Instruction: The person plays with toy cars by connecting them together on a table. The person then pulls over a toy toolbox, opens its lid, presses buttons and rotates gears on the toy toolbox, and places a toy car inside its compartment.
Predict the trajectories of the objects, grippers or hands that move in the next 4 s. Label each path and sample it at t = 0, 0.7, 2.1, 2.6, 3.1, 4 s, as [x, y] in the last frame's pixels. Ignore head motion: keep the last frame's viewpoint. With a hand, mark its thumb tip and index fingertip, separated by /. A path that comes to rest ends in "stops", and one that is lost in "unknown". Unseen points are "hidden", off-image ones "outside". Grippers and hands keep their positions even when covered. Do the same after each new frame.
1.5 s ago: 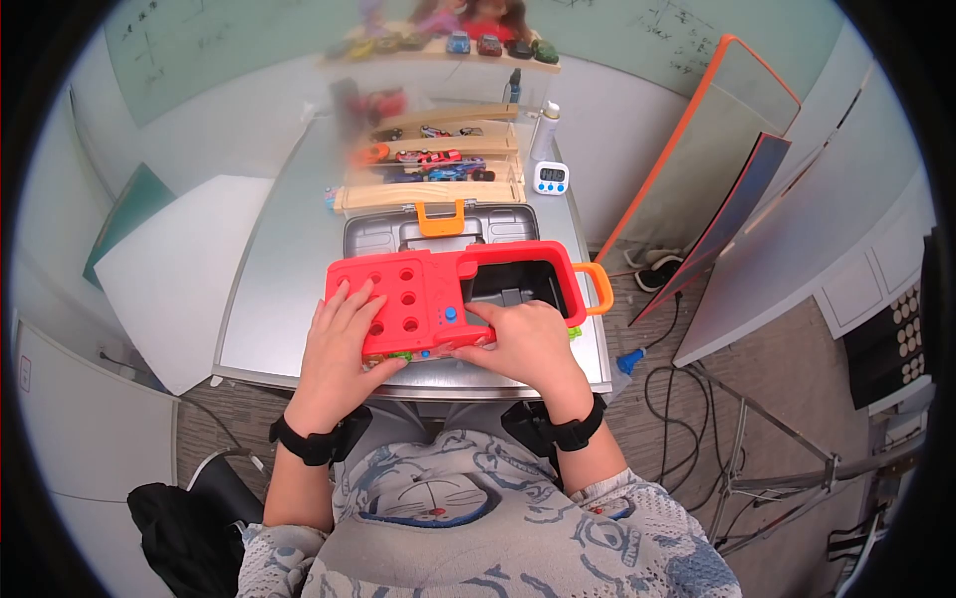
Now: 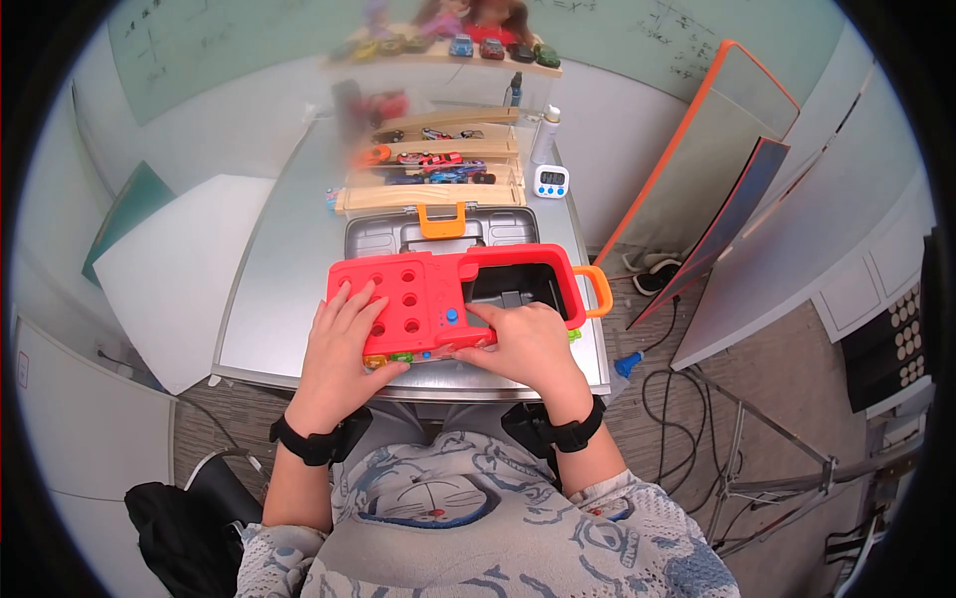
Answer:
red toy toolbox with gray lid: [454, 295] [454, 293] [319, 288] [393, 292] [438, 294] [443, 294]
left hand: [398, 368]/[381, 300] [373, 317]/[339, 277] [219, 272]/[200, 239] [297, 307]/[278, 272] [361, 329]/[321, 280] [359, 327]/[324, 277]
right hand: [463, 358]/[474, 309] [568, 283]/[575, 265] [428, 310]/[442, 279] [501, 300]/[511, 271] [546, 298]/[555, 270] [552, 299]/[561, 271]

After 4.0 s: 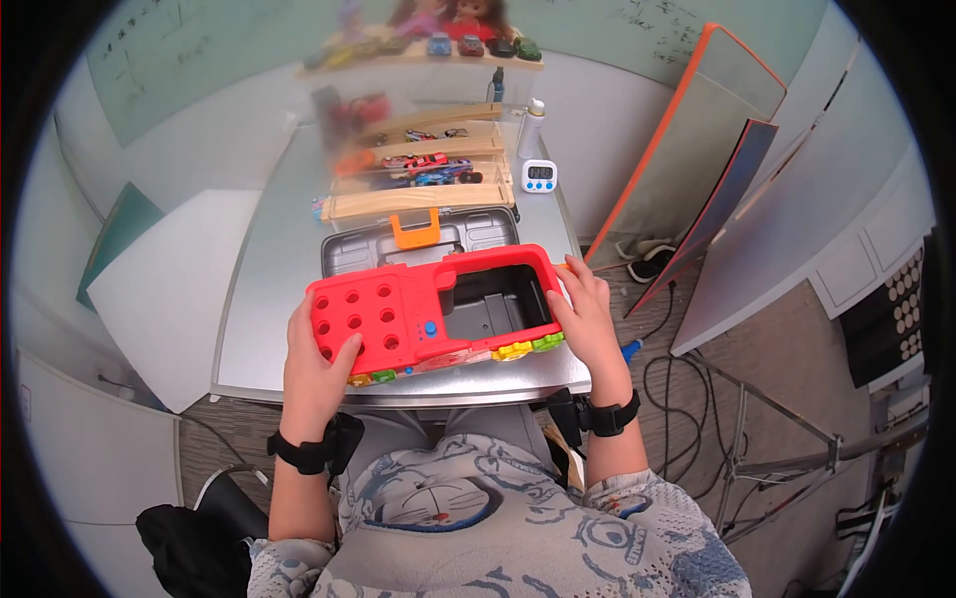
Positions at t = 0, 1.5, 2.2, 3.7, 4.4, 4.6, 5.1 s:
red toy toolbox with gray lid: [435, 300] [307, 304] [375, 313] [403, 309] stops
left hand: [352, 340]/[313, 291] [199, 290]/[172, 265] [285, 331]/[262, 304] [311, 327]/[285, 294] stops
right hand: [546, 298]/[553, 269] [420, 316]/[429, 286] [488, 311]/[496, 279] [552, 269]/[552, 244] [511, 244]/[510, 205] [515, 246]/[506, 223] [523, 269]/[507, 247]

